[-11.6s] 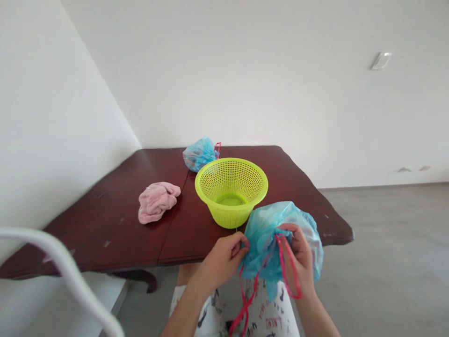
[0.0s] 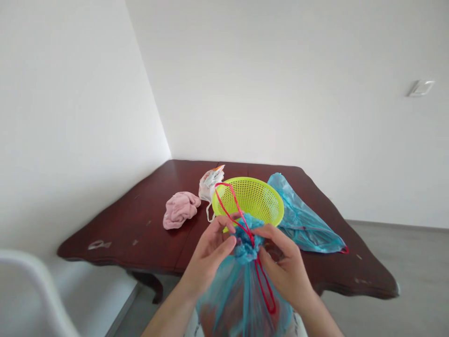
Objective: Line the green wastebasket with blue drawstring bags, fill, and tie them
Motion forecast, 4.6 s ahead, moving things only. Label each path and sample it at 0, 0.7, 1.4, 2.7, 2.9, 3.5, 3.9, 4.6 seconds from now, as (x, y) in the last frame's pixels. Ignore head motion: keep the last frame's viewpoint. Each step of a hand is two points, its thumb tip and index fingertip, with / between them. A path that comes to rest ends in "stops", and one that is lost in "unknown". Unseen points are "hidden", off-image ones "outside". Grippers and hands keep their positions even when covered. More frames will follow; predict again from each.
blue drawstring bag: (244, 286) (242, 288) (240, 280) (246, 256) (240, 266) (242, 263) (238, 261) (243, 263)
left hand: (236, 239)/(236, 235) (209, 228)/(209, 234) (211, 210)/(217, 219) (245, 215)/(246, 216) (244, 219)/(249, 220) (225, 207)/(223, 210) (194, 199)/(199, 208) (249, 264)/(243, 250)
right hand: (256, 244)/(251, 232) (286, 237)/(284, 256) (253, 257)/(251, 235) (280, 225)/(285, 213) (258, 226)/(256, 225) (270, 239)/(266, 241) (273, 242)/(274, 243) (272, 257)/(269, 257)

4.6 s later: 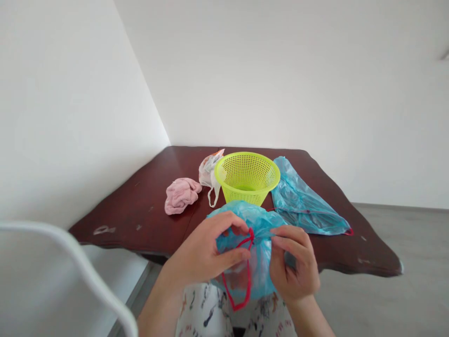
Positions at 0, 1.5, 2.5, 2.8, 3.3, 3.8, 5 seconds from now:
left hand: (251, 250)/(245, 236) (246, 239)/(243, 247) (245, 227)/(242, 235) (240, 222)/(245, 222) (247, 233)/(246, 237) (246, 230)/(241, 237) (242, 243)/(242, 248)
right hand: (276, 242)/(273, 243) (251, 233)/(253, 241) (267, 229)/(262, 233) (262, 228)/(257, 231) (254, 231)/(253, 227) (254, 234)/(252, 238) (246, 251)/(248, 252)

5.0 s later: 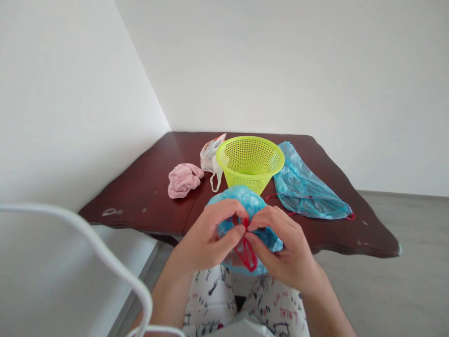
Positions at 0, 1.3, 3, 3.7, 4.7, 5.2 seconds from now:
blue drawstring bag: (240, 229) (245, 233) (248, 237) (243, 234) (235, 235) (232, 239)
left hand: (245, 226)/(245, 231) (246, 229)/(244, 231) (250, 216)/(257, 210) unknown
right hand: (249, 233)/(251, 235) (256, 230)/(252, 233) (267, 215)/(267, 210) (287, 217)/(283, 223) (247, 244)/(230, 230) (273, 272)/(250, 231)

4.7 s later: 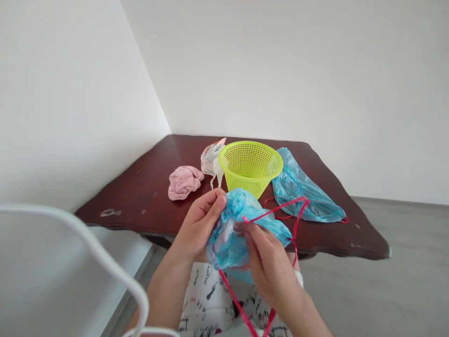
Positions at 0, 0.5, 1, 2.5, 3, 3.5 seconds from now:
blue drawstring bag: (240, 232) (234, 239) (244, 232) (234, 233) (232, 226) (236, 236)
crumpled white and orange plastic bag: hidden (243, 238) (240, 223) (260, 105) (245, 126) (233, 143)
right hand: (250, 243)/(234, 228) (273, 271)/(252, 230) (251, 243)/(235, 214) (257, 107)/(268, 97) unknown

